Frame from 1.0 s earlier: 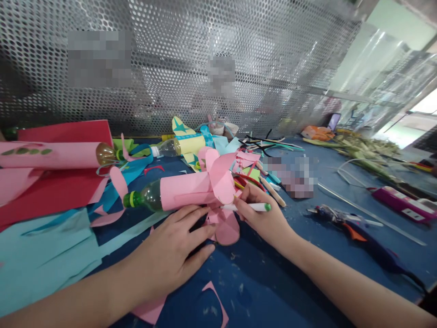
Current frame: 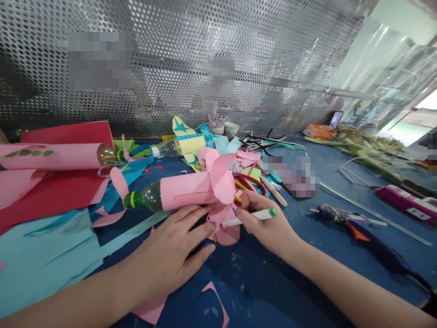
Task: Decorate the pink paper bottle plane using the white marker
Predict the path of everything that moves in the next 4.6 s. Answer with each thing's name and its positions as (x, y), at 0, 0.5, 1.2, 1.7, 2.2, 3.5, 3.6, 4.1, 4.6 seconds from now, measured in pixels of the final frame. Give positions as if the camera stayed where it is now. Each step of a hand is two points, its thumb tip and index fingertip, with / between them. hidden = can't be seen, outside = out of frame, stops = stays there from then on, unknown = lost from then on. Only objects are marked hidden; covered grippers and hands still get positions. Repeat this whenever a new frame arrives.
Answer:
white marker with green end: (249, 218) (245, 209) (248, 206) (257, 208) (256, 210) (251, 201) (250, 202) stops
right hand: (237, 212)/(249, 216) (233, 203)/(243, 208) (233, 200)/(244, 206) (246, 203)/(258, 207) (245, 204)/(256, 208) (234, 196)/(247, 201) stops

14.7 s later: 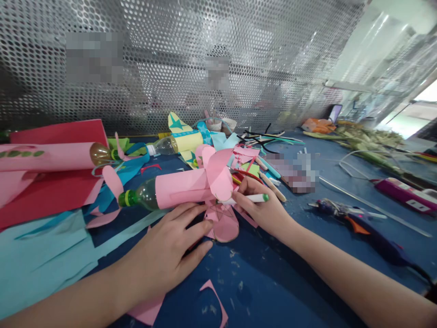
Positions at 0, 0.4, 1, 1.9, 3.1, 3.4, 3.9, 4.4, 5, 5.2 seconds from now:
white marker with green end: (244, 199) (245, 198) (245, 198) (240, 203) stops
right hand: (229, 192)/(243, 200) (230, 192)/(244, 198) (231, 192)/(245, 198) (227, 197)/(239, 204) (225, 200)/(237, 205) (224, 201)/(237, 206) (225, 199)/(238, 204) stops

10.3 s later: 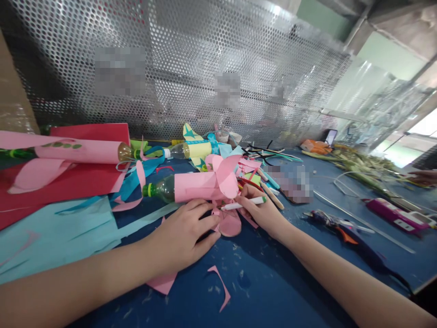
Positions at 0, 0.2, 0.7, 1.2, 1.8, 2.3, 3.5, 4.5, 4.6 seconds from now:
white marker with green end: (244, 203) (246, 203) (246, 202) (245, 202) (243, 202) (243, 202) (255, 197) stops
right hand: (235, 197)/(245, 202) (236, 197)/(246, 202) (235, 196)/(246, 201) (236, 195)/(245, 200) (233, 195)/(243, 201) (233, 194)/(244, 201) (245, 189)/(257, 197) (243, 190)/(254, 199) (242, 190)/(253, 199)

